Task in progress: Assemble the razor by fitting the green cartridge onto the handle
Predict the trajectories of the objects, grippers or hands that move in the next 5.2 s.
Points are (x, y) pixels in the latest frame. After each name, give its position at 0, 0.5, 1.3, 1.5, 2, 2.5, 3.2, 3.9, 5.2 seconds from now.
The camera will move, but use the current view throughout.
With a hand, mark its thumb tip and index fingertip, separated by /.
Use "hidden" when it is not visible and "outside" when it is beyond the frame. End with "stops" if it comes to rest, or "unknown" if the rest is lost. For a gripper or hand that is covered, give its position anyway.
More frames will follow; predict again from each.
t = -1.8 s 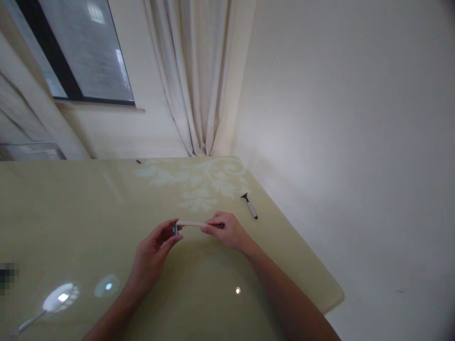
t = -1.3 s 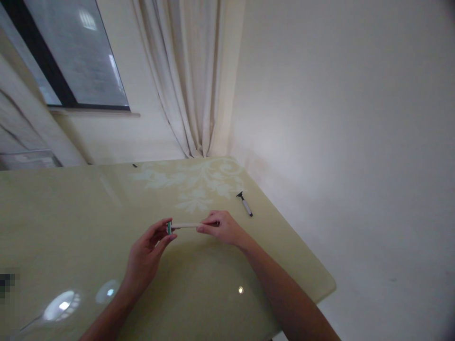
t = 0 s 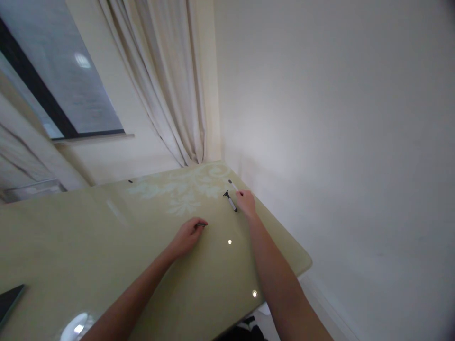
black and silver razor handle: (232, 203) (232, 203) (232, 202) (231, 201) (231, 201) (231, 201) (231, 201) (231, 200) (209, 211)
green razor cartridge: (201, 225) (225, 210) (225, 211) (224, 212) (223, 213) (222, 207) (219, 209) (220, 207) (144, 232)
green razor cartridge: (225, 193) (225, 193) (225, 193) (225, 193) (225, 193) (225, 193) (225, 193) (226, 194) (201, 198)
left hand: (202, 225)/(207, 225) (226, 215)/(228, 211) (225, 210)/(227, 213) (223, 207)/(225, 209) (229, 213)/(230, 212) (219, 210)/(226, 203) (222, 209)/(221, 206) (223, 210)/(221, 206) (146, 234)/(146, 228)
right hand: (238, 192)/(234, 196) (241, 198)/(239, 198) (233, 197)/(235, 199) (234, 197)/(235, 199) (233, 200)/(234, 202) (233, 200)/(234, 202) (233, 199)/(234, 201) (231, 195)/(231, 197) (209, 200)/(205, 204)

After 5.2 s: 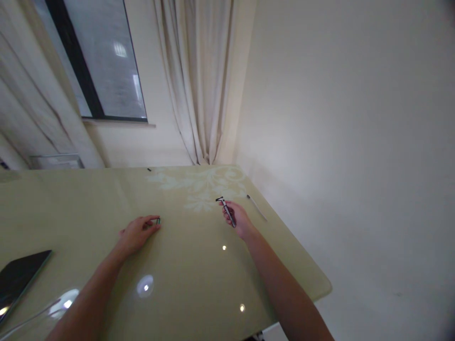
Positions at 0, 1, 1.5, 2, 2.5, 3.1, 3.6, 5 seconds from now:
white toothbrush: (257, 207) (257, 207) (257, 207) (257, 207) (254, 207) (192, 214) stops
black and silver razor handle: (228, 213) (203, 225) (182, 217) (177, 223) (177, 223) (177, 223) (176, 222) (210, 234)
green razor cartridge: (220, 199) (191, 221) (177, 208) (174, 209) (174, 209) (174, 209) (174, 209) (197, 228)
left hand: (158, 223)/(158, 218) (193, 223)/(192, 215) (162, 224)/(161, 218) (161, 221)/(160, 216) (159, 220)/(158, 216) (155, 220)/(153, 216) (179, 226)/(173, 236) (199, 235)/(198, 221)
right hand: (225, 202)/(219, 206) (196, 227)/(197, 228) (182, 213)/(182, 214) (189, 207)/(191, 209) (253, 209)/(249, 205) (191, 217)/(191, 212) (223, 206)/(225, 215) (203, 226)/(210, 240)

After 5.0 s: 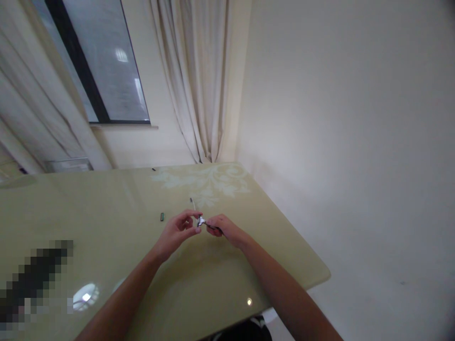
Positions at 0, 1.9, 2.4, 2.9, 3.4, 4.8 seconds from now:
black and silver razor handle: (211, 226) (223, 208) (215, 219) (213, 219) (215, 223) (210, 224)
green razor cartridge: (162, 217) (162, 217) (203, 220) (203, 225) (198, 220) (196, 222)
green razor cartridge: (199, 222) (237, 203) stops
left hand: (201, 228)/(201, 216) (162, 220)/(158, 214) (203, 225)/(203, 217) (205, 230)/(202, 219) (200, 225)/(199, 218) (199, 229)/(200, 221)
right hand: (205, 220)/(212, 233) (218, 201)/(219, 206) (206, 217)/(205, 222) (203, 220)/(206, 224) (211, 210)/(204, 223) (204, 225)/(212, 240)

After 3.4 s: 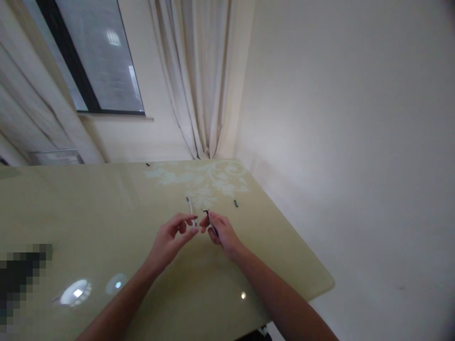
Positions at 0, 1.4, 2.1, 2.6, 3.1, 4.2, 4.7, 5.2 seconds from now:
white toothbrush: (192, 211) (192, 211) (192, 211) (192, 211) (192, 211) (197, 210) (261, 194) (253, 195)
black and silver razor handle: (213, 226) (208, 228) (209, 226) (209, 226) (240, 201) (249, 207) stops
green razor cartridge: (195, 224) (192, 226) (193, 226) (194, 223) (233, 189) (243, 196) stops
green razor cartridge: (236, 204) (236, 204) (236, 204) (236, 204) (236, 204) (236, 204) (236, 204) (226, 208)
left hand: (197, 228)/(196, 219) (196, 232)/(197, 223) (196, 231)/(195, 224) (195, 230)/(197, 218) (194, 227)/(196, 217) (192, 220)/(190, 230) (233, 213)/(230, 211) (225, 211)/(224, 205)
right hand: (209, 212)/(202, 225) (202, 229)/(210, 244) (202, 226)/(199, 238) (201, 226)/(199, 235) (238, 194)/(237, 199) (224, 198)/(221, 210) (251, 187)/(251, 198) (242, 191)/(240, 203)

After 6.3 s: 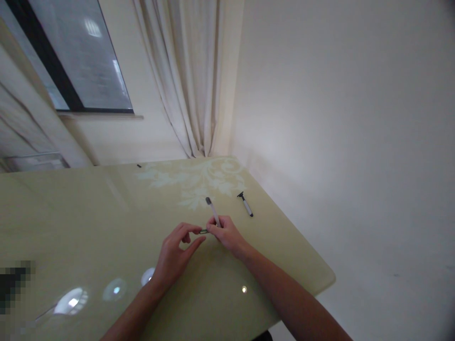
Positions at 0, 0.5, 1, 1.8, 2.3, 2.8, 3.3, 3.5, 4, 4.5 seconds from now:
white toothbrush: (216, 218) (213, 225) (207, 220) (208, 221) (207, 221) (206, 225) (204, 227) (207, 222) (210, 218) (209, 219)
green razor cartridge: (204, 231) (206, 239) (190, 225) (190, 226) (190, 226) (188, 225) (188, 224) (188, 225) stops
left hand: (203, 236)/(200, 230) (205, 241)/(205, 226) (194, 230)/(190, 219) (193, 230)/(190, 219) (193, 230)/(190, 219) (191, 230)/(189, 218) (191, 230)/(189, 218) stops
right hand: (205, 227)/(209, 230) (201, 231)/(203, 236) (210, 221)/(207, 227) (209, 220)/(210, 229) (209, 221)/(209, 229) (208, 224)/(205, 226) (207, 224)/(204, 226) (208, 223)/(206, 225) (209, 218)/(208, 222) (209, 218)/(207, 220)

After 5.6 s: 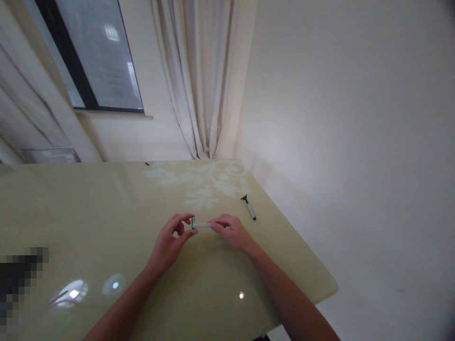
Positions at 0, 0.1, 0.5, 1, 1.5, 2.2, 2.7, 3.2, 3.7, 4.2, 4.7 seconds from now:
white toothbrush: (208, 224) (209, 224) (212, 220) (210, 222) (209, 227) (207, 224) (208, 218) (212, 216) (212, 214) (256, 196) (260, 199)
green razor cartridge: (193, 223) (194, 223) (196, 225) (194, 224) (192, 223) (192, 221) (193, 220) (193, 218) (193, 220) (220, 215) (232, 207)
left hand: (196, 228)/(194, 216) (195, 228)/(194, 216) (197, 229)/(196, 217) (195, 228)/(195, 216) (195, 227)/(194, 215) (195, 226)/(193, 216) (194, 224)/(193, 214) (195, 222)/(193, 213) (196, 225)/(193, 214) (221, 220)/(220, 210) (237, 211)/(233, 204)
right hand: (211, 222)/(208, 223) (211, 223)/(209, 224) (213, 218)/(211, 219) (212, 221)/(211, 223) (213, 222)/(212, 224) (213, 221)/(214, 223) (210, 218)/(213, 223) (212, 217)/(214, 221) (210, 216)/(213, 221) (257, 197)/(253, 195) (262, 201)/(259, 201)

